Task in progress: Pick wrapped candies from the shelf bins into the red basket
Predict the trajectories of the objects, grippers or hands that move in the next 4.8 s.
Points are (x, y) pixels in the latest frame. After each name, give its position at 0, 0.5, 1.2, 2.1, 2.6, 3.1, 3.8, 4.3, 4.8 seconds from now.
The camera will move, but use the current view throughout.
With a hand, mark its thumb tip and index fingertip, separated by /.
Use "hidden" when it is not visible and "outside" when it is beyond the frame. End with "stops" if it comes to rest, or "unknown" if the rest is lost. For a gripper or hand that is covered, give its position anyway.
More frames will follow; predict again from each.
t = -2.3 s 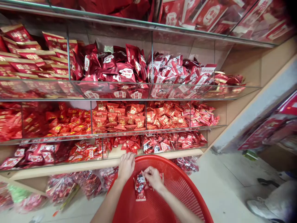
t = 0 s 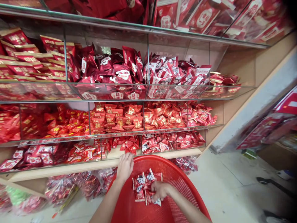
red and white wrapped candy: hidden hidden (146, 147) (155, 150) (155, 194) (152, 194) stops
right hand: (153, 205)/(153, 197) (154, 199)/(155, 195) (148, 144)/(152, 150) (158, 148)/(162, 152) (157, 191)/(159, 189) (155, 189)/(159, 190) (154, 168)/(160, 174) (151, 144)/(156, 142) (152, 144)/(157, 141)

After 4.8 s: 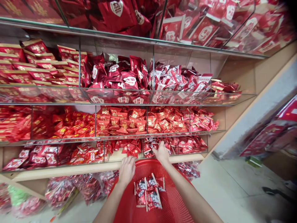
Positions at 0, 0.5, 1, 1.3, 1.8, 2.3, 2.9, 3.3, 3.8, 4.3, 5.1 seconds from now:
red and white wrapped candy: (155, 147) (164, 186) (164, 200) (165, 202) (167, 202) stops
red and white wrapped candy: hidden hidden hidden hidden (155, 148) (150, 147) (165, 180) (168, 201) (165, 199) (164, 201) (163, 200)
right hand: (155, 147)/(159, 145) (166, 192)/(165, 183) (170, 207)/(166, 190) (167, 201)/(165, 186) (155, 153)/(156, 153) (149, 148)/(151, 151) (170, 180)/(175, 183) (174, 199)/(174, 199) (170, 201)/(171, 204) (167, 195)/(173, 204) (154, 156)/(152, 155)

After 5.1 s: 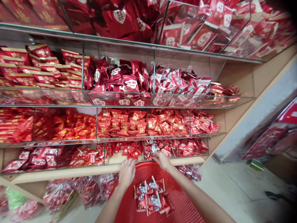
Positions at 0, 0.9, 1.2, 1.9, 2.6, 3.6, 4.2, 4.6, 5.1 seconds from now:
red plastic basket: (156, 201) (157, 203) (158, 204) (159, 204) (160, 203) (159, 207) (158, 205) (158, 204) (160, 202)
red and white wrapped candy: (151, 154) (156, 156) (157, 177) (157, 182) stops
red and white wrapped candy: hidden hidden hidden hidden (172, 146) (158, 193) (154, 195) (154, 199) (154, 199)
right hand: (154, 158)/(153, 157) (159, 158)/(158, 161) (163, 175)/(164, 179) (169, 187)/(161, 182) (173, 147)/(174, 146) (158, 189)/(163, 190) (155, 190)/(159, 192) (161, 165)/(163, 170) unknown

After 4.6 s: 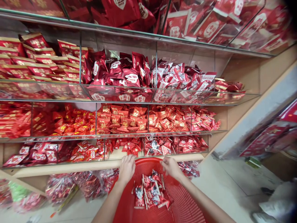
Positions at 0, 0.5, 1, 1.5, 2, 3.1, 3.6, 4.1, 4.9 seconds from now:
red and white wrapped candy: hidden hidden (169, 144) (155, 172) (144, 181) stops
red and white wrapped candy: hidden hidden hidden hidden hidden (166, 143) (168, 142) (152, 171) (149, 173)

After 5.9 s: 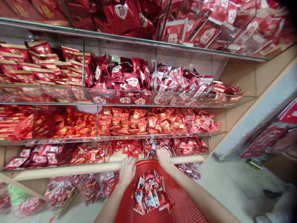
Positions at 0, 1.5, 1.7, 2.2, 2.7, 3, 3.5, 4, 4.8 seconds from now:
red plastic basket: (156, 200) (158, 202) (159, 202) (158, 203) (158, 201) (156, 198) (154, 194) (155, 197) (158, 200)
red and white wrapped candy: (158, 148) (159, 192) stops
red and white wrapped candy: hidden hidden hidden hidden hidden (154, 148) (148, 144) (152, 147) (145, 176)
right hand: (159, 152)/(156, 150) (163, 189)/(168, 192) (163, 191)/(168, 195) (167, 189)/(170, 193) (167, 175)/(169, 180) (155, 152)/(155, 152) (148, 142)/(147, 141) (156, 149)/(156, 152) (149, 173)/(152, 174)

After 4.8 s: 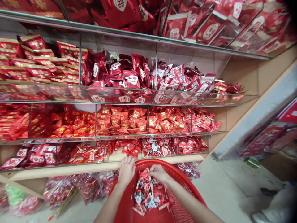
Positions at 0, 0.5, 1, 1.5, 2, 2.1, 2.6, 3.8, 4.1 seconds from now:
red and white wrapped candy: (144, 175) (142, 181) hidden hidden hidden hidden hidden hidden hidden
red and white wrapped candy: hidden hidden hidden hidden (155, 147) (155, 147) (155, 148) (144, 184) (142, 187)
right hand: (148, 173)/(151, 173) (148, 172)/(146, 171) (137, 210)/(135, 201) (142, 179)/(140, 177) (159, 146)/(160, 150) (158, 146)/(159, 151) (157, 145)/(159, 147) (147, 181)/(151, 184) (144, 182)/(150, 187)

